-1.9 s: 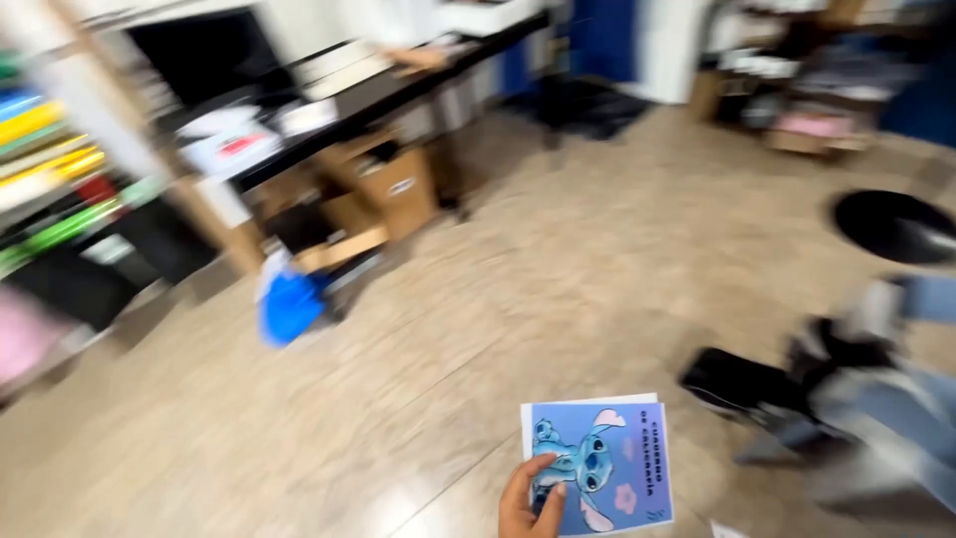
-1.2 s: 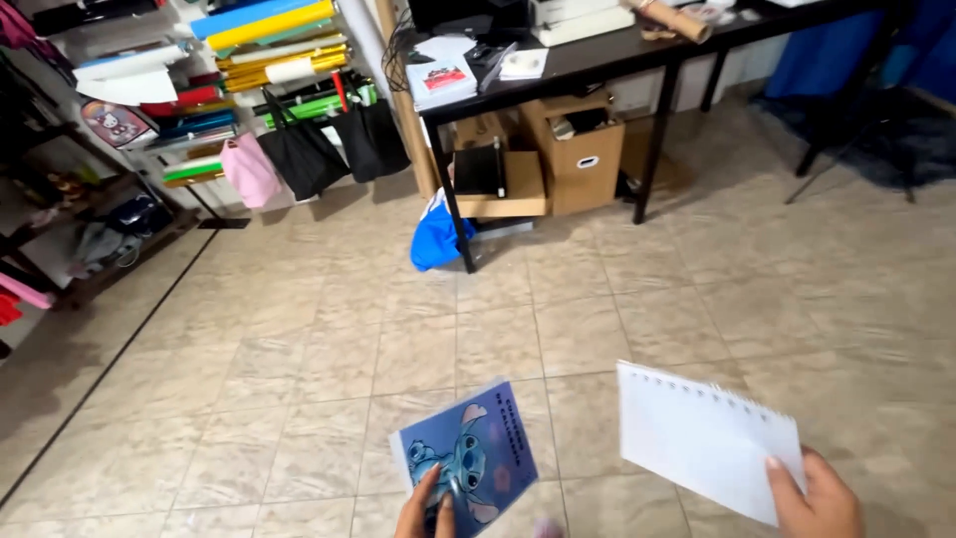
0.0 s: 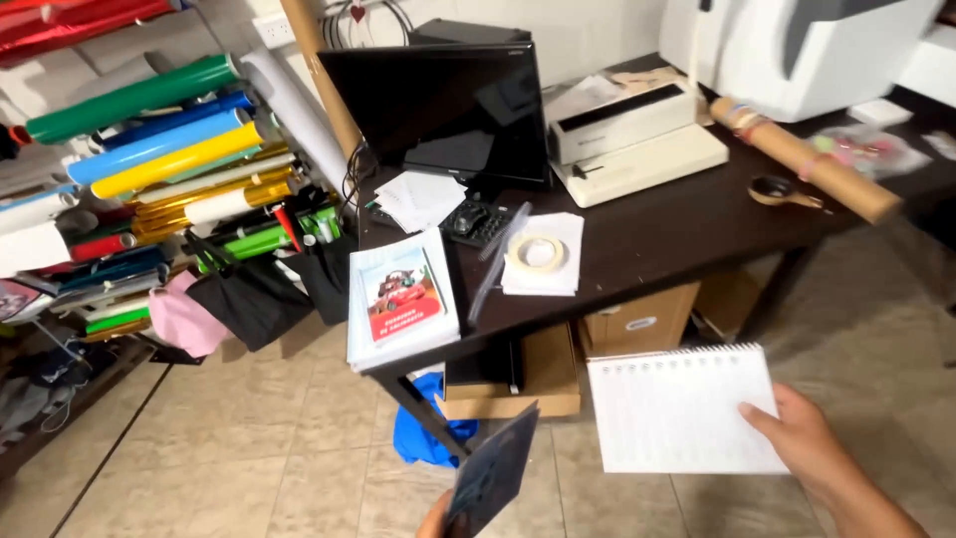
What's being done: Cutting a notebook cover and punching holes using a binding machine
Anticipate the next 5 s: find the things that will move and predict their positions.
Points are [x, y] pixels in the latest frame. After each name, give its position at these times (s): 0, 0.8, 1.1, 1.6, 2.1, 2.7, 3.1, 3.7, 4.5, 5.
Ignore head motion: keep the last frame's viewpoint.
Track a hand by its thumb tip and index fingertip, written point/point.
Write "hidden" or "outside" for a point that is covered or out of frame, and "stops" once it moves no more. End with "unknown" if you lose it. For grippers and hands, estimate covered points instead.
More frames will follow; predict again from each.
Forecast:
blue Stitch notebook cover: [493, 472] [444, 252] [438, 273] [517, 251] [595, 248] [517, 210] [495, 206] [487, 206] [569, 245] [566, 247]
punched white lined sheets: [687, 411] [605, 263] [591, 265] [594, 266] [592, 233] [569, 292] [582, 276] [576, 257] [542, 238] [544, 226]
left hand: [465, 509]/[468, 486] [418, 279]/[406, 271] [418, 299]/[393, 293] [498, 276]/[492, 260] [552, 243]/[542, 247] [481, 219]/[484, 217] [459, 223]/[468, 222] [446, 223]/[453, 217] [528, 253]/[531, 250] [530, 256]/[534, 255]
right hand: [746, 400]/[743, 387] [619, 230]/[614, 229] [593, 224]/[587, 225] [592, 228]/[587, 229] [593, 233]/[591, 232] [578, 242]/[575, 234] [583, 232]/[569, 224] [575, 216]/[562, 207] [552, 222]/[554, 212] [582, 204]/[575, 196]

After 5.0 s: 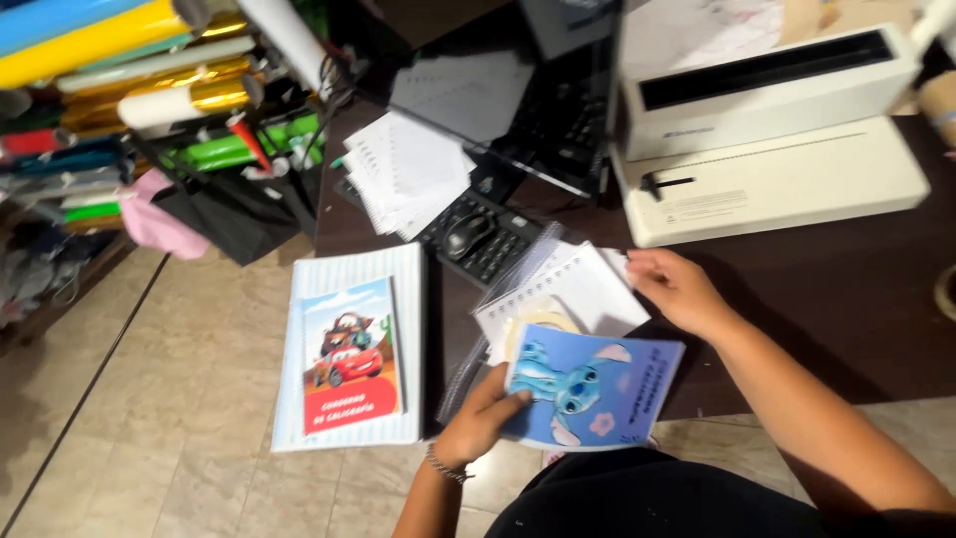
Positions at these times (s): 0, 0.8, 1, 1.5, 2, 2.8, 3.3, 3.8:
blue Stitch notebook cover: [590, 389] [765, 335] [763, 336] [766, 343] [766, 335] [692, 225] [686, 216] [685, 224]
roll of masking tape: [541, 326] [539, 348] stops
small dark bowl with handle: [947, 291] [947, 291] [947, 291] [947, 291] [947, 291] [936, 302] outside hidden
left hand: [531, 394]/[538, 382] [701, 342]/[701, 333] [708, 345]/[705, 331] [710, 355]/[696, 347] [708, 343]/[709, 343] [674, 248]/[674, 255] [667, 243]/[660, 236] [656, 249]/[654, 239]
right hand: [633, 284]/[627, 259] [826, 340]/[831, 326] [820, 344]/[825, 329] [810, 352]/[820, 335] [821, 336]/[826, 322] [935, 326]/[947, 253] outside [926, 250]/[955, 205]

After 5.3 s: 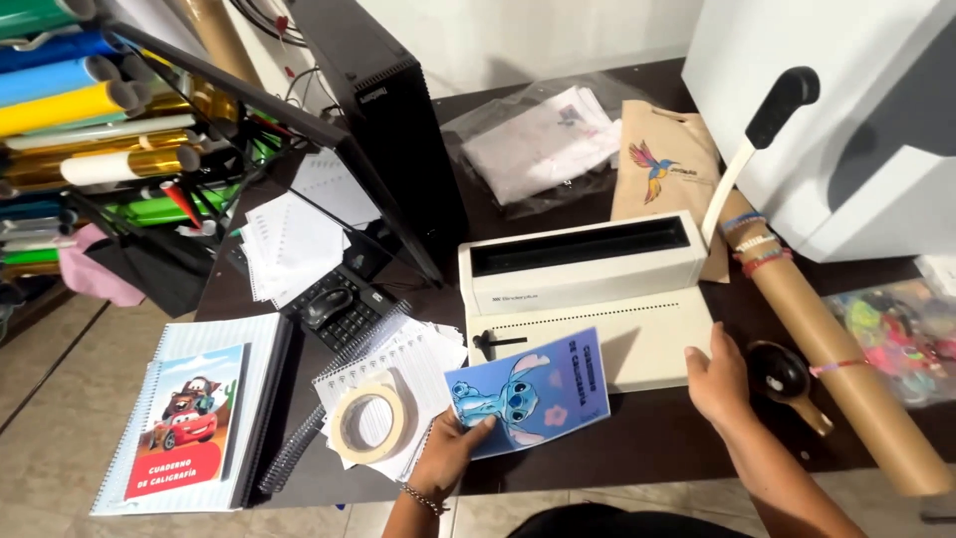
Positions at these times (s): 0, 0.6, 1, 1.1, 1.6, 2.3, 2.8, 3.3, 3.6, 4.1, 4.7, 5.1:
blue Stitch notebook cover: [529, 395] [609, 382] [614, 353] [605, 362] [570, 371] [571, 365] stops
left hand: [494, 418]/[497, 400] [546, 402]/[547, 393] [551, 379]/[555, 370] [548, 389]/[543, 374] [547, 422]/[516, 380] [539, 397]/[542, 372] [542, 405]/[542, 371] [544, 406]/[543, 370] [546, 407]/[543, 371] [548, 409]/[544, 372] [558, 414]/[544, 371] [559, 415]/[545, 369]
right hand: [694, 348]/[722, 325] [652, 384]/[653, 362] [656, 366]/[653, 350] [653, 379]/[651, 361] [617, 379]/[618, 349] [616, 375]/[618, 338] [628, 379]/[646, 337] [639, 378]/[642, 343] stops

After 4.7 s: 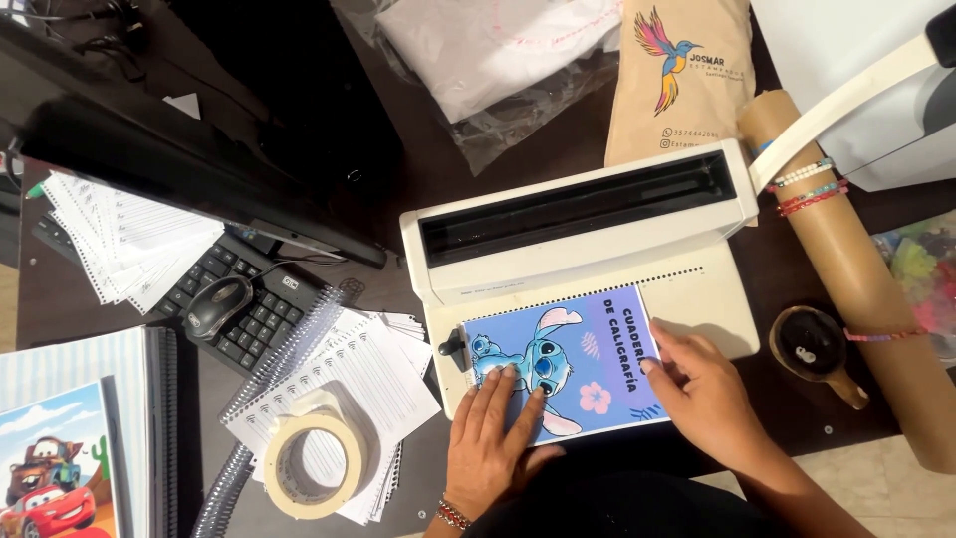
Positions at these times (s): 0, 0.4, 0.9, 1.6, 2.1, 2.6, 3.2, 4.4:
blue Stitch notebook cover: [565, 365] [567, 366] [570, 366] [571, 368] [567, 363] [566, 357] [565, 352] [611, 344]
left hand: [563, 446]/[541, 389] [565, 446]/[542, 389] [567, 447]/[539, 388] [563, 448]/[539, 390] [566, 442]/[540, 386] [560, 437]/[536, 379] [558, 431]/[534, 374] [500, 381]/[498, 393]
right hand: [650, 370]/[652, 322] [651, 368]/[649, 323] [651, 368]/[652, 324] [653, 368]/[655, 325] [650, 365]/[652, 320] [647, 358]/[648, 315] [644, 353]/[647, 309] [677, 342]/[671, 326]

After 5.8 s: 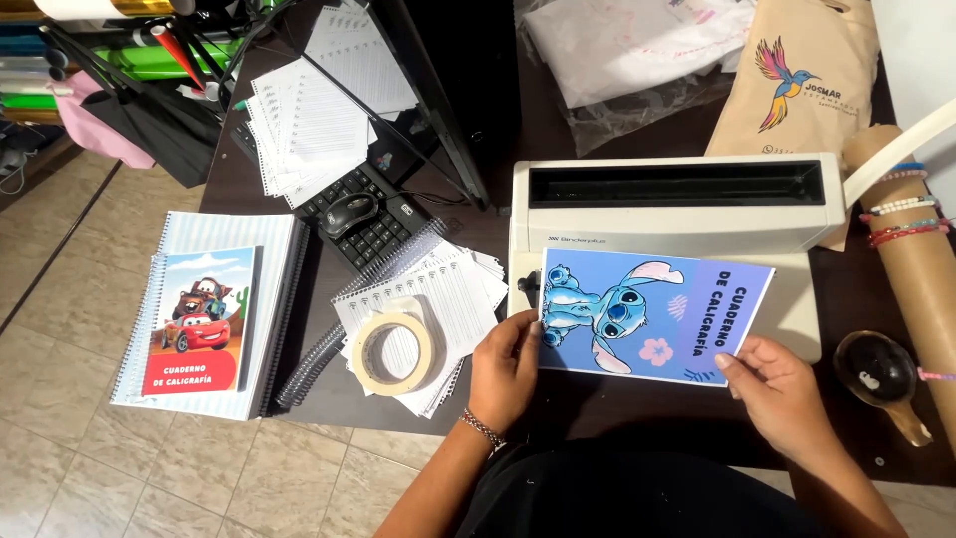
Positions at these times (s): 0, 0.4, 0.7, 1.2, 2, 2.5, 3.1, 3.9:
blue Stitch notebook cover: [648, 317] [644, 318] [633, 325] [629, 335] [628, 326] [629, 325] [627, 323] [618, 314]
left hand: [539, 330]/[537, 316] [524, 336]/[533, 322] [534, 360]/[532, 343] [539, 373]/[528, 340] [570, 374]/[585, 358] [577, 371]/[586, 356] stops
right hand: [719, 360]/[712, 345] [715, 364]/[708, 353] [708, 368]/[700, 356] [706, 375]/[695, 355] [705, 364]/[696, 339] [706, 367]/[717, 323] [708, 364]/[721, 315] [699, 363]/[708, 318]

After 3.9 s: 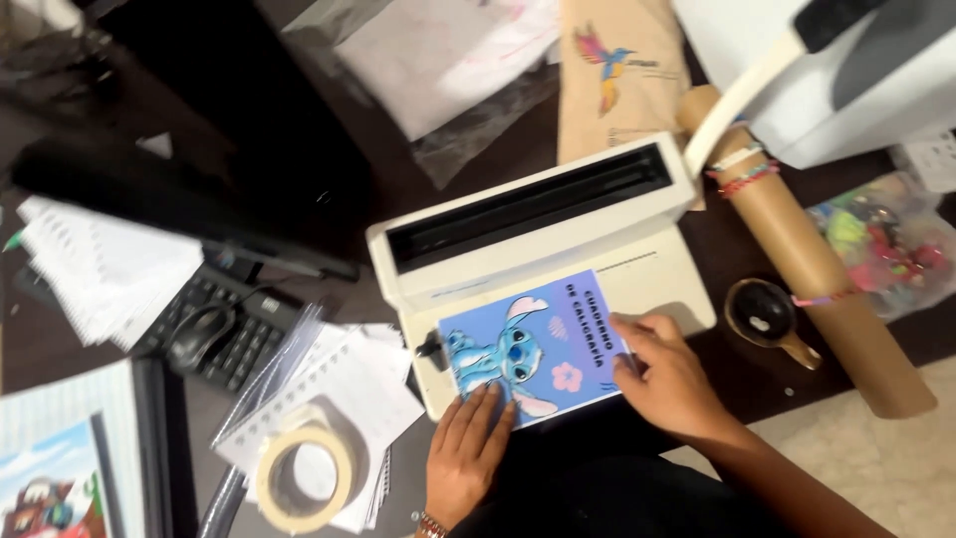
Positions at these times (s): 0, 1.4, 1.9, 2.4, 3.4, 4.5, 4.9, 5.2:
blue Stitch notebook cover: [530, 348] [527, 347] [536, 350] [535, 346] [529, 334] [523, 326] stops
left hand: [501, 432]/[515, 405] [503, 423]/[510, 393] [525, 405]/[523, 379] [517, 407]/[523, 376] [510, 394]/[515, 357] [509, 384]/[513, 344] stops
right hand: [621, 365]/[615, 317] [597, 391]/[568, 364] [608, 381]/[571, 358] [608, 376]/[572, 352] [604, 365]/[564, 335] [592, 352]/[555, 324] [591, 350]/[556, 320] [583, 349]/[555, 319]

